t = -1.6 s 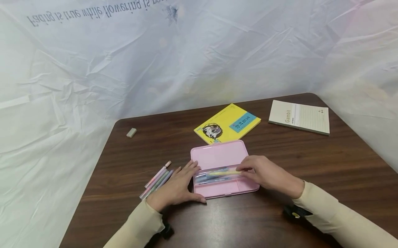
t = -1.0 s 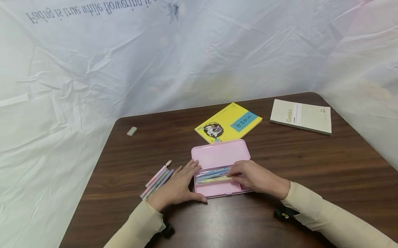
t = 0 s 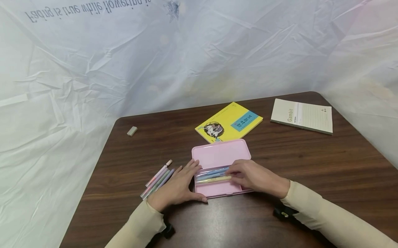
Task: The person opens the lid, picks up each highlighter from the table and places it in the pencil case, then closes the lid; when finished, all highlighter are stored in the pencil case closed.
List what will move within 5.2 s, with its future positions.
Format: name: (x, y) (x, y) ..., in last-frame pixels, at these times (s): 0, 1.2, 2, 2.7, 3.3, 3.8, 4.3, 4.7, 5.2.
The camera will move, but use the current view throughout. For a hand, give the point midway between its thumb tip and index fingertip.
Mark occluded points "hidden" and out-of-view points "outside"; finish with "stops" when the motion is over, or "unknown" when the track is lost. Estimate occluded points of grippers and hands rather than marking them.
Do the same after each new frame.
purple highlighter: (162, 183) (162, 183) (162, 183) (162, 183) (162, 183) (165, 182) (165, 182) (166, 181) (185, 168)
left hand: (206, 183) (206, 180) (197, 180) (155, 197) (157, 196) (156, 197) (155, 198) (155, 196) (173, 180)
right hand: (229, 180) (253, 175) (253, 175) unknown

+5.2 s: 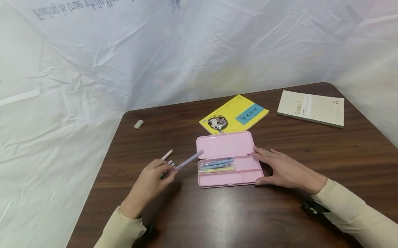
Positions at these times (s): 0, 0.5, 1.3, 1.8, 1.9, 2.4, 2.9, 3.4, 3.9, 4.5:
purple highlighter: (187, 162) (211, 158) (217, 162) stops
left hand: (175, 173) (197, 168) (204, 167) stops

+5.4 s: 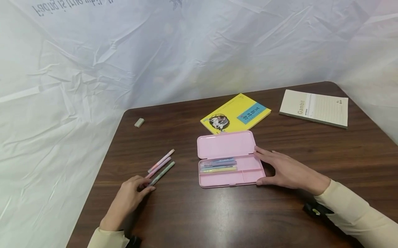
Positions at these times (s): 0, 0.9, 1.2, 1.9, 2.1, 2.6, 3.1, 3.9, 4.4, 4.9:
green highlighter: (162, 174) (163, 174) (164, 172) (200, 168) (214, 171) (220, 177) stops
left hand: (152, 187) (152, 187) (153, 184) (186, 176) (198, 177) (208, 181) stops

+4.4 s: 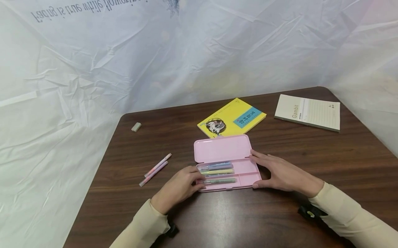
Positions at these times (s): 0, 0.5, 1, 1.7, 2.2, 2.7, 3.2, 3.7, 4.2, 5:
pink and lilac highlighter: (154, 174) (154, 174) (154, 173) (155, 172) (155, 172) (155, 173) (157, 170) (186, 168) (212, 176) (217, 178)
left hand: (206, 185) (205, 184) (171, 174) (144, 182) (144, 184) (143, 186) (143, 182) (172, 177) (198, 180) (204, 183)

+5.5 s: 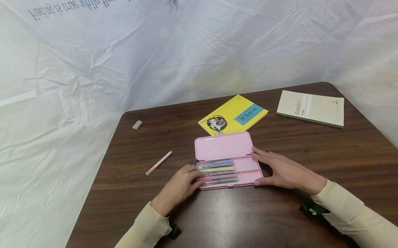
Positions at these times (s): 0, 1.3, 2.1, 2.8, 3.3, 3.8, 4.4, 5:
coral and white highlighter: (159, 163) (159, 163) (159, 163) (159, 163) (159, 163) (160, 162) (165, 159) (215, 170)
left hand: (206, 181) (194, 176) (146, 173) (148, 173) (150, 174) (150, 174) (154, 170) (200, 175)

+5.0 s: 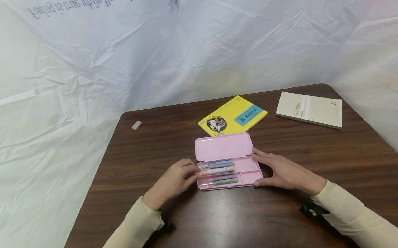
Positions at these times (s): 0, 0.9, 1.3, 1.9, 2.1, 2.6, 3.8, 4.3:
pink pencil case: (227, 163) (227, 163) (227, 163) (227, 163) (227, 163) (227, 163) (227, 161) (229, 172)
coral and white highlighter: (216, 171) (220, 182) (220, 183) stops
left hand: (200, 176) (207, 186) (207, 187) (207, 187) (206, 187) (202, 167) (196, 138) (207, 167)

